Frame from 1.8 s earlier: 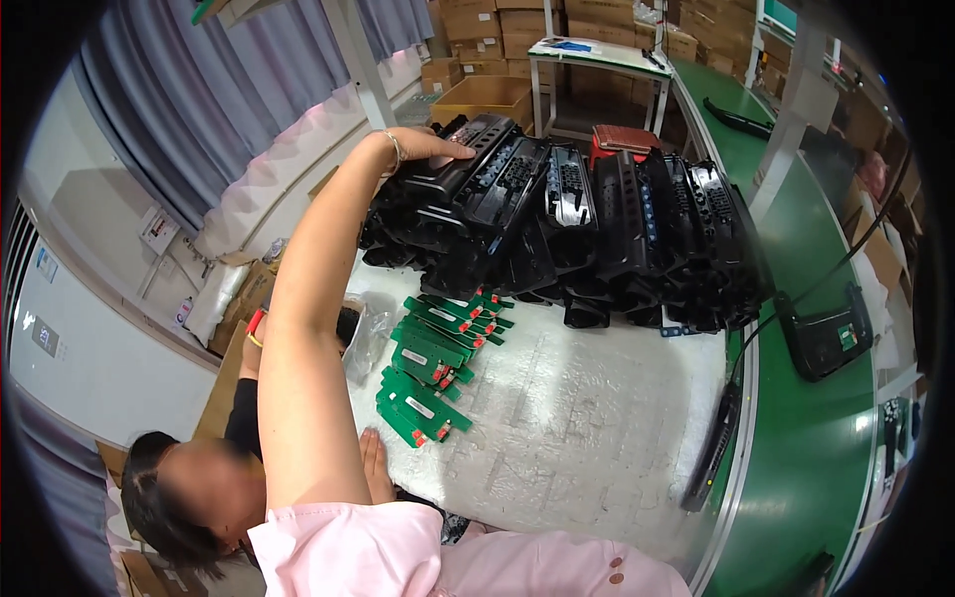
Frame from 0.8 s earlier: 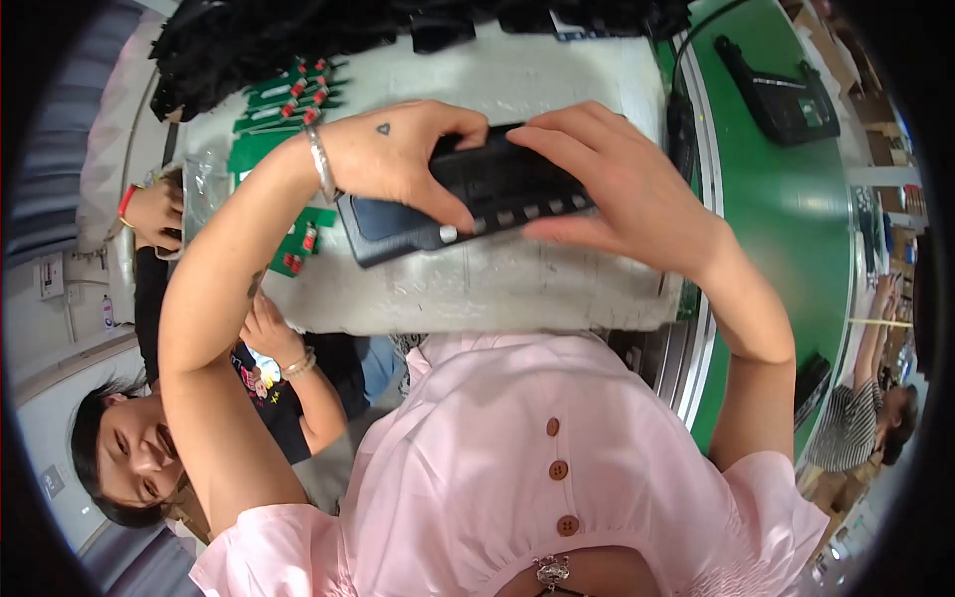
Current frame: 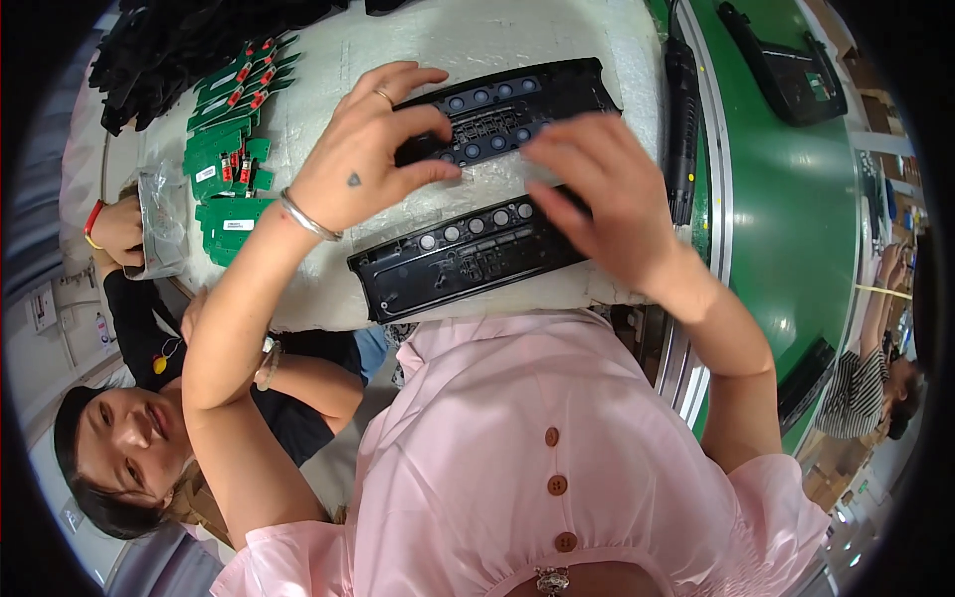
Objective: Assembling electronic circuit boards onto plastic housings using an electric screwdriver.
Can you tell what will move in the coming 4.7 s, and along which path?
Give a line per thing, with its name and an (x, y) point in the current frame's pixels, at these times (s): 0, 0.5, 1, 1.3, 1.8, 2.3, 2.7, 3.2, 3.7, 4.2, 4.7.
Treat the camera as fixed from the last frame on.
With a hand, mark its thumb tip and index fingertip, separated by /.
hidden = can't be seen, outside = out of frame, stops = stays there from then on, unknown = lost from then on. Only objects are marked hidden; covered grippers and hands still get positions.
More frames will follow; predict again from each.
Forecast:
black plastic housing: (475, 257) (475, 257) (475, 257) (475, 257) (485, 212) (472, 236) stops
black plastic housing: (504, 113) (464, 126) (464, 126) (464, 126) (464, 126) (456, 103) (437, 152) stops
black rubber button strip: (489, 145) (465, 184) (478, 227) (475, 216) (482, 197) (470, 209) stops
black plastic housing: hidden hidden hidden hidden hidden hidden hidden outside hidden (427, 40) (408, 59)
left hand: (437, 153)/(438, 128) (402, 226)/(426, 219) (434, 259)/(439, 243) (424, 243)/(426, 225) (437, 237)/(431, 217) (376, 165)/(356, 112) (315, 149)/(288, 107) unknown
right hand: (545, 201)/(538, 162) (562, 174)/(567, 159) (550, 220)/(541, 200) (543, 210)/(534, 197) (550, 212)/(531, 197) (570, 73)/(553, 38) (862, 286)/(841, 272) (651, 216)/(618, 152) (690, 129)/(676, 62) outside (485, 20)/(492, 18)

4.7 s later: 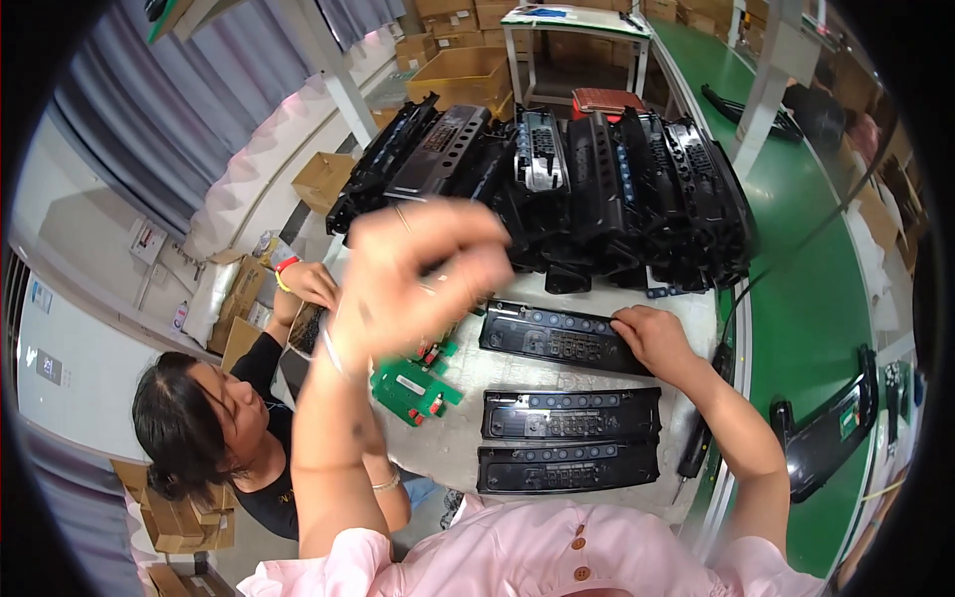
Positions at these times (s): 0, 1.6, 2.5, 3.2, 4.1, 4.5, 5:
black plastic housing: (570, 415) (570, 415) (570, 415) (581, 436) (576, 444) stops
black plastic housing: (564, 337) (586, 386) (586, 386) (571, 389) (572, 377) stops
black plastic housing: (437, 152) (630, 296) (580, 340) (579, 325) stops
left hand: (493, 258)/(492, 230) (545, 349)/(572, 320) (512, 349)/(500, 318) (522, 425)/(510, 382) (423, 442)/(418, 431) (396, 445)/(380, 413) (391, 468)/(396, 438)
right hand: (619, 328)/(622, 324) (701, 282)/(710, 266) (631, 319)/(637, 306) (706, 416)/(691, 386) (499, 436)/(495, 398) (417, 410)/(419, 379) (420, 430)/(418, 399)

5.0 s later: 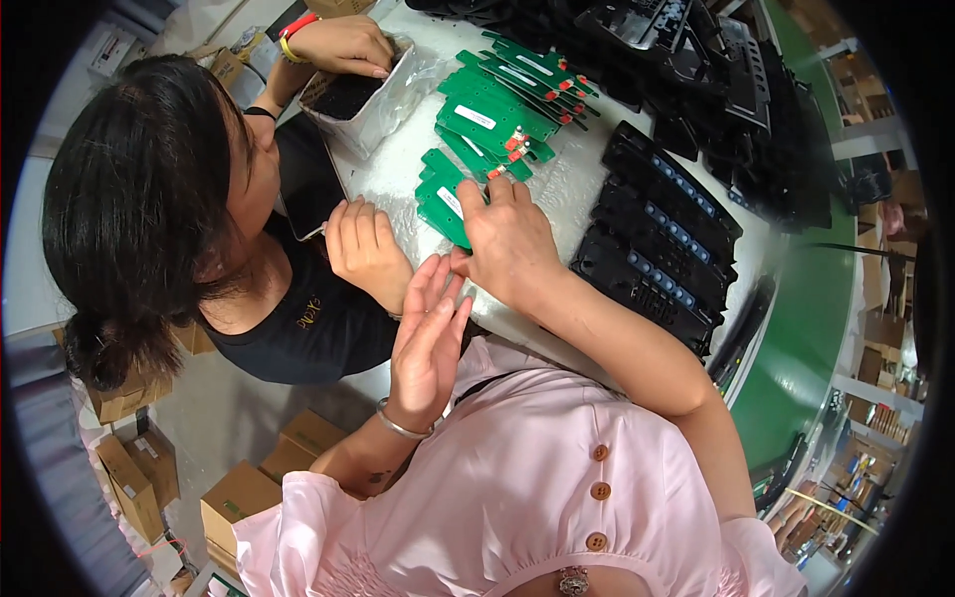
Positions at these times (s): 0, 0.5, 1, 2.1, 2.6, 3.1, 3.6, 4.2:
green circuit board: (480, 121) (471, 118) (541, 184) (673, 188) stops
green circuit board: (451, 203) (456, 258) (472, 265) (591, 156) (596, 180) (647, 237) (670, 238) (681, 238)
green circuit board: hidden hidden hidden (566, 190) (572, 206) (629, 307) (590, 257) (597, 249)
green circuit board: hidden hidden hidden (566, 204) (573, 227) (641, 327) (592, 299) (604, 299)
left hand: (439, 296)/(439, 253) (448, 228)/(483, 228) (478, 258)/(494, 225) (614, 136)/(621, 136) (610, 151)/(628, 157) (663, 257)/(651, 237) (622, 229)/(621, 224) (634, 227)/(628, 220)
right hand: (467, 248)/(482, 205) (474, 173)/(488, 140) (595, 223)/(598, 189) (700, 221)/(707, 203) (703, 223)/(704, 209) (664, 290)/(680, 246) (690, 282)/(696, 252) (696, 285)/(703, 265)

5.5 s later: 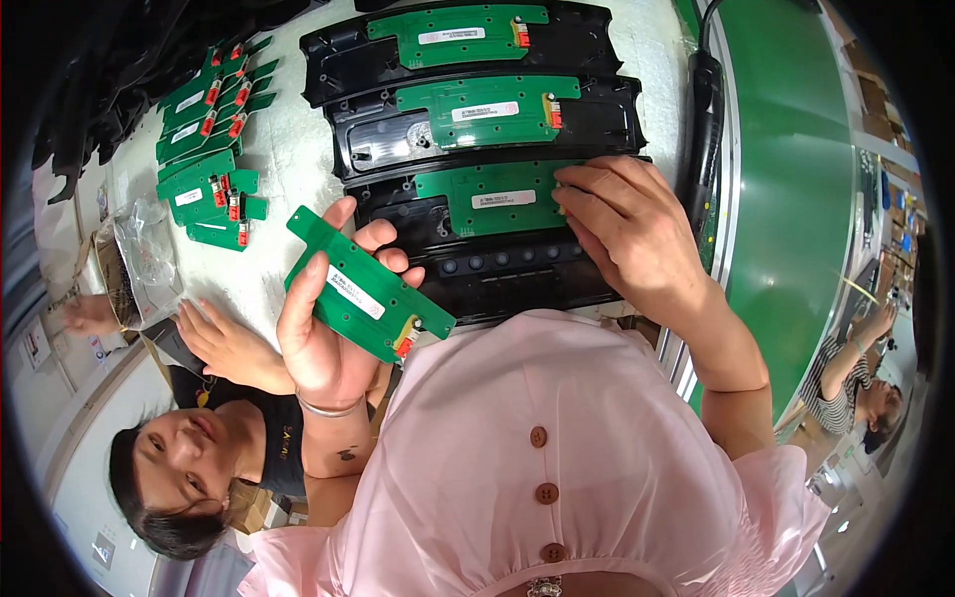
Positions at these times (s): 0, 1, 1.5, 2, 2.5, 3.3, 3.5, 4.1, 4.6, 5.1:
green circuit board: (358, 296) (522, 276) (509, 281) stops
black electric screwdriver: (706, 149) (706, 149) (706, 149) (706, 149) (706, 149) (706, 149) (706, 149) (706, 149) (706, 149) (685, 139)
left hand: (311, 258)/(352, 201) (300, 267)/(287, 235) (440, 296)/(425, 287) (474, 307)/(457, 293) (303, 509)/(266, 498) (319, 371)/(282, 363) (308, 359)/(271, 353) (139, 231)/(133, 217) (136, 236)/(131, 227) (117, 239)/(126, 226)
right hand: (591, 224)/(576, 193) (584, 300)/(576, 267) (572, 302)/(564, 272) (587, 292)/(579, 273) (629, 263)/(620, 237) (683, 235)/(682, 220) (702, 213)/(700, 201) (711, 204)/(709, 192) (711, 156)/(711, 131) (680, 113)/(718, 82)

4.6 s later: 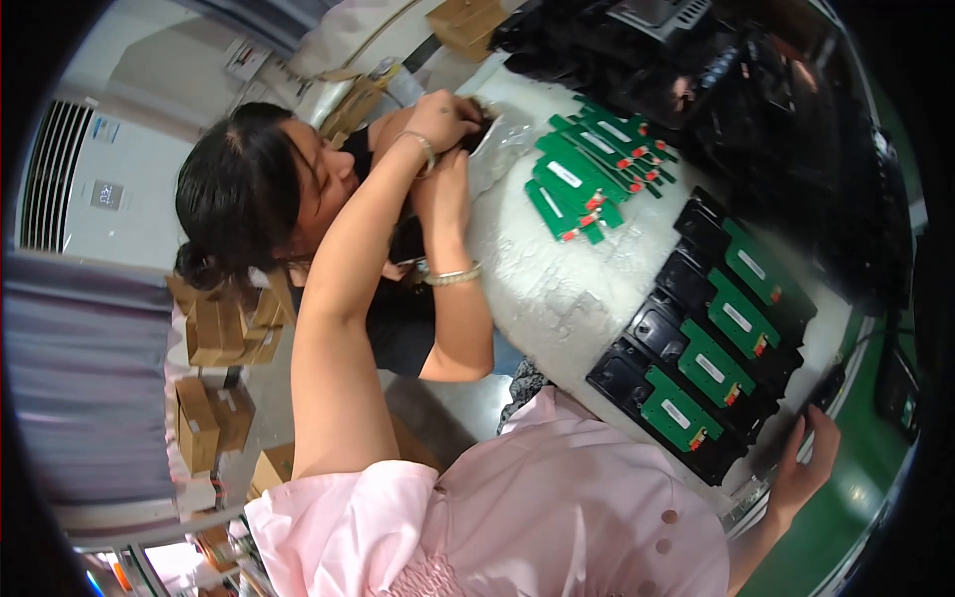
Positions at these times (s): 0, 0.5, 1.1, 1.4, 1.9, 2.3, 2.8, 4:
black electric screwdriver: (806, 422) (797, 419) (863, 457) (861, 435) (885, 407) (865, 295) (870, 306) (879, 400)
handful of small black screws: hidden hidden (423, 93) (525, 183) (593, 192) (635, 200) (674, 210) hidden
left hand: (476, 126)/(478, 116) (456, 106)/(465, 109) (431, 80)/(447, 73) (525, 161)/(558, 143) (702, 210)/(698, 230) (693, 169)/(697, 195) (689, 180)/(692, 198) (753, 316)/(745, 328)
right hand: (808, 424)/(818, 409) (804, 399)/(835, 395) (864, 436)/(885, 421) (856, 416)/(878, 401) (895, 388)/(910, 368) (865, 273)/(877, 258) (851, 284)/(868, 264) unknown

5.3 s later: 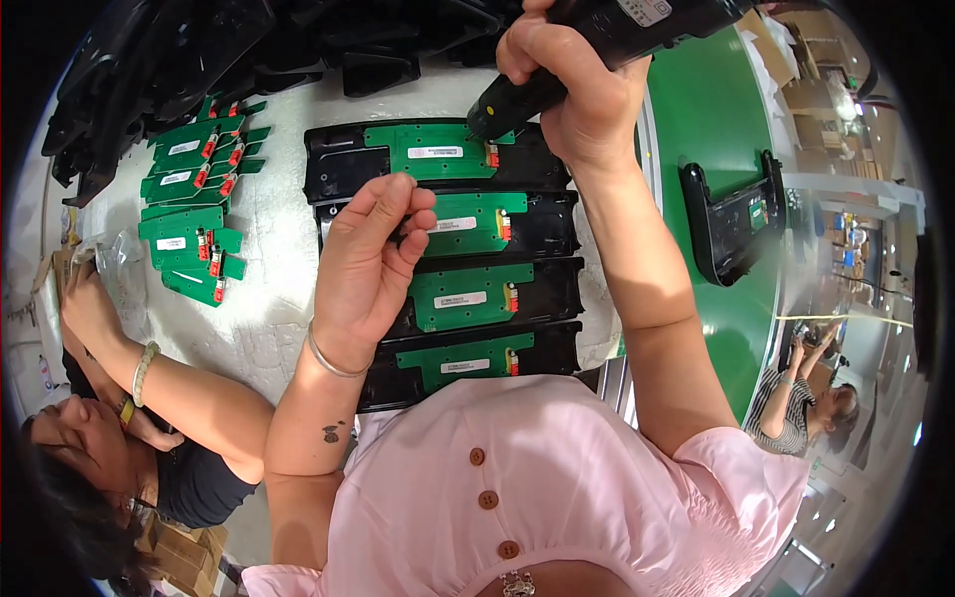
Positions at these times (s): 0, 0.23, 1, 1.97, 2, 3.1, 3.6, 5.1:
black electric screwdriver: (589, 45) (585, 47) (591, 189) (484, 10) (483, 8) (526, 7) (480, 1) (397, 1)
handful of small black screws: (400, 227) (409, 228) (434, 232) hidden hidden (428, 243) (380, 221) hidden
left hand: (388, 189)/(409, 172) (401, 185)/(418, 172) (407, 176)/(458, 174) (403, 194)/(423, 186) (401, 190)/(420, 183) (413, 202)/(458, 190) (392, 199)/(414, 184) (388, 198)/(423, 186)
right hand: (531, 16)/outside (521, 23)/(536, 3) (646, 224)/(668, 62) (418, 21)/(425, 2) (415, 22)/(422, 3) outside outside (322, 9)/outside

